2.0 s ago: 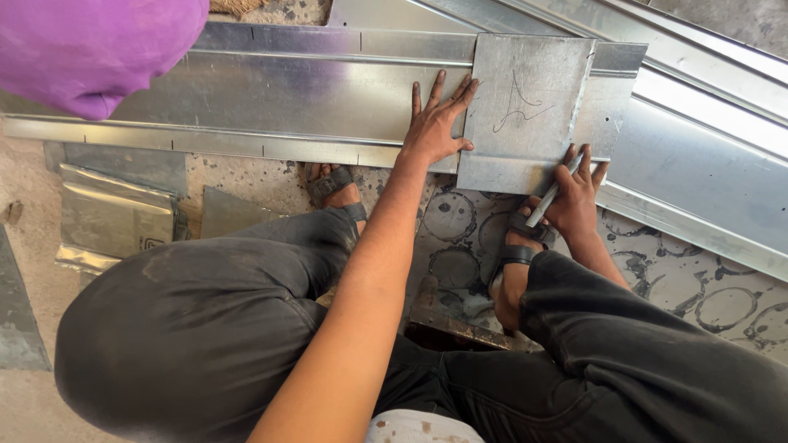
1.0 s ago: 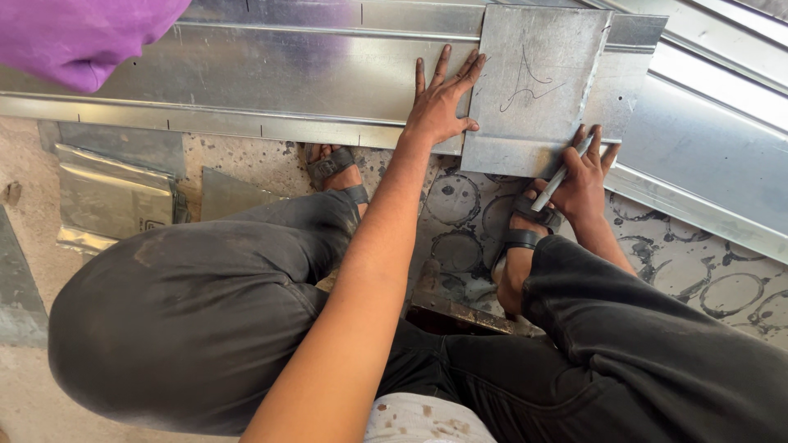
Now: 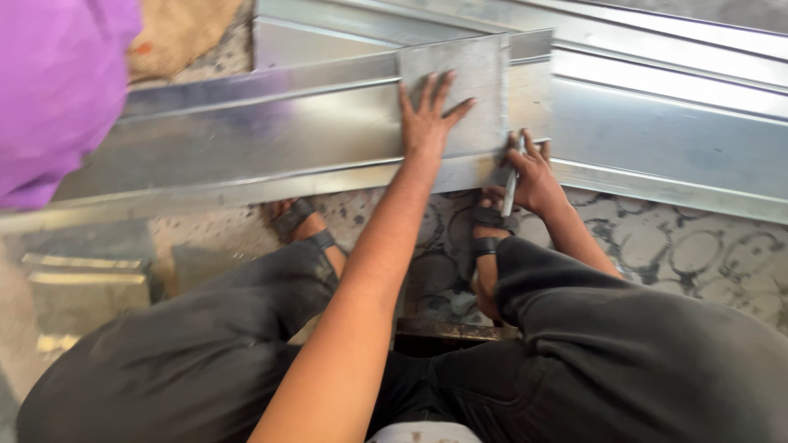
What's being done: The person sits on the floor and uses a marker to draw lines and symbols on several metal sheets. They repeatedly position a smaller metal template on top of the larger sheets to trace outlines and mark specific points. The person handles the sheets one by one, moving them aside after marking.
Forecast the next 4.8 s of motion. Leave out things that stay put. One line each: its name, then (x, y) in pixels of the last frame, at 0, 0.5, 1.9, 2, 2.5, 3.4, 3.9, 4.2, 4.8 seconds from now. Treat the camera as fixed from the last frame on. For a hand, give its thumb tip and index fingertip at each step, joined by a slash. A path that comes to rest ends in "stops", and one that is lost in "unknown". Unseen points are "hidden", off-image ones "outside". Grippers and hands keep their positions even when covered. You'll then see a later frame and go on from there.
small rectangular metal template: (454, 111) (452, 110) (451, 106) (450, 105) (449, 106) (450, 107) (447, 106) (451, 102) (478, 115)
gray marker pen: (512, 177) (550, 66) (548, 51) (549, 52) (545, 53) (542, 184) (545, 174) (563, 167) (485, 186)
left hand: (431, 129)/(474, 95) (438, 123)/(475, 89) (438, 121)/(474, 89) (437, 121)/(474, 89) (434, 122)/(471, 90) (423, 104)/(473, 90) (411, 105)/(470, 87) (412, 101)/(473, 82) (333, 173)/(303, 171)
right hand: (492, 185)/(507, 162) (534, 48)/(533, 45) (524, 38)/(523, 42) (523, 39)/(523, 44) (520, 40)/(520, 45) (521, 166)/(527, 164) (519, 160)/(525, 163) (530, 153)/(534, 156) (488, 183)/(470, 165)

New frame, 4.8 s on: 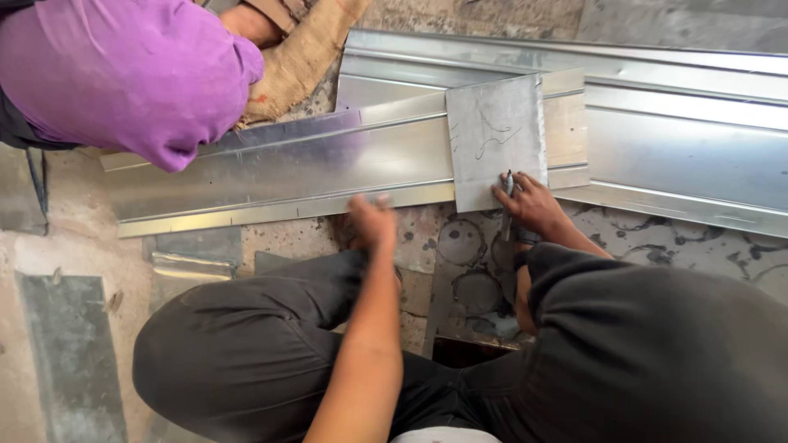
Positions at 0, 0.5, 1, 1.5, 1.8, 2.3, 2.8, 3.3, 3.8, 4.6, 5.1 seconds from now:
long ribbed metal sheet with edge marks: (339, 160) (311, 182) (336, 172) (423, 163) (410, 184) (409, 193) (430, 186) (431, 187) (430, 187) (438, 182) (440, 181)
small rectangular metal template: (496, 143) (623, 210) (672, 231) stops
gray marker pen: (507, 203) (537, 217) (574, 234) (550, 225) (679, 224) (706, 243) (705, 246) (707, 239) (704, 229) (611, 248) (612, 236)
left hand: (382, 195)/(358, 193) (320, 216)/(318, 230) (328, 212)/(332, 223) (433, 206)/(432, 211) (389, 207)/(392, 214) (380, 217)/(382, 218) (381, 222)/(382, 224) (381, 221)/(384, 226) (381, 217)/(385, 223) (385, 213)/(389, 216) (388, 212)/(393, 218)
right hand: (510, 202)/(493, 185) (642, 276)/(647, 252) (564, 220)/(581, 230) (536, 211)/(554, 214) (697, 210)/(662, 187) (735, 226)/(721, 205) (731, 221)/(717, 211) (728, 210)/(714, 202) (725, 200)/(710, 192) (609, 219)/(600, 220) (610, 209)/(599, 207)

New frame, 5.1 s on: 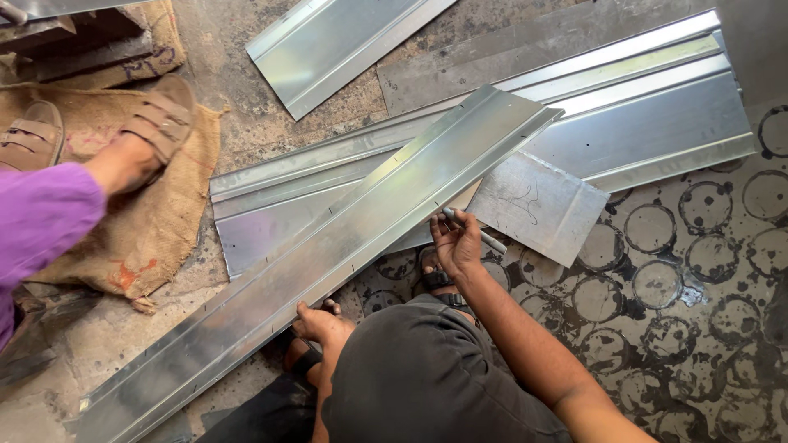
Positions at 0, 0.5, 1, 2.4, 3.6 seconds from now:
long ribbed metal sheet with edge marks: (320, 256) (312, 267) (274, 277) (277, 266) (267, 266)
gray marker pen: (474, 230) (447, 244) (387, 284) (378, 266) (335, 300)
left hand: (298, 303)/(306, 306) (308, 302)/(317, 306) (289, 288)/(304, 292) (290, 277)/(300, 281) (306, 257)/(307, 264)
right hand: (459, 211)/(453, 214) (426, 230)/(422, 236) (369, 280)/(360, 272) (363, 261)/(345, 258) (333, 264)/(316, 275)

